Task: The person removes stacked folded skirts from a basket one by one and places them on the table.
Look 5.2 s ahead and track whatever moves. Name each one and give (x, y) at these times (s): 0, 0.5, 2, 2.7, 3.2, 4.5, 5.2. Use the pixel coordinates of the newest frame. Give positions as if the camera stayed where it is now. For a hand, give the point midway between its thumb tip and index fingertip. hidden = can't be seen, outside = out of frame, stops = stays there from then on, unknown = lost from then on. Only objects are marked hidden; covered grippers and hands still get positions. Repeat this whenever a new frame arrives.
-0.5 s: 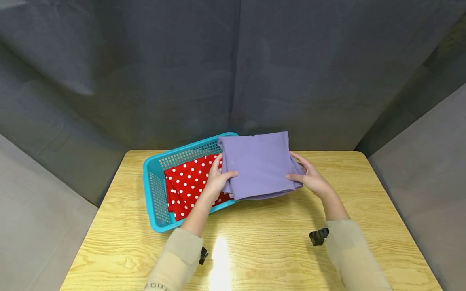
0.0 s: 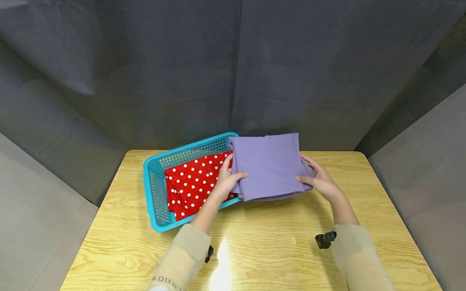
folded purple skirt: (269, 167) (279, 167) (299, 166) (304, 168) (306, 172) (303, 177) (301, 177)
left hand: (247, 162) (256, 162) (276, 161) (283, 162) (286, 166) (287, 177) (287, 179)
right hand: (303, 164) (312, 166) (330, 167) (335, 169) (334, 173) (332, 177) (334, 178)

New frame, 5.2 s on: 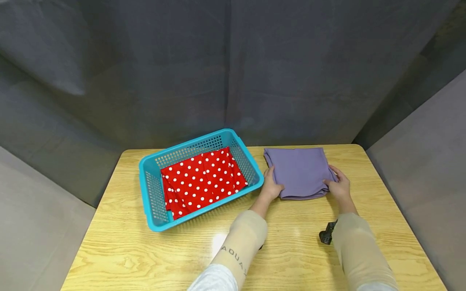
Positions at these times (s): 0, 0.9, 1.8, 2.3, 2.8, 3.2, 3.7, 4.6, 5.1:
left hand: (285, 174) (282, 178) (282, 179) (282, 177) (289, 178) (297, 177) (293, 172) (255, 165) (231, 162)
right hand: (332, 172) (332, 177) (332, 180) (332, 180) (333, 175) (331, 170) (325, 165) (305, 160) (291, 160)

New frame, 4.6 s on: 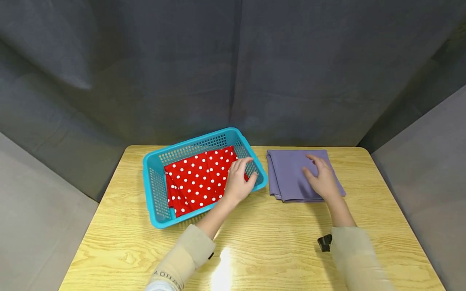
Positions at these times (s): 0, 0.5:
left hand: (259, 165) (236, 161)
right hand: (310, 162) (296, 161)

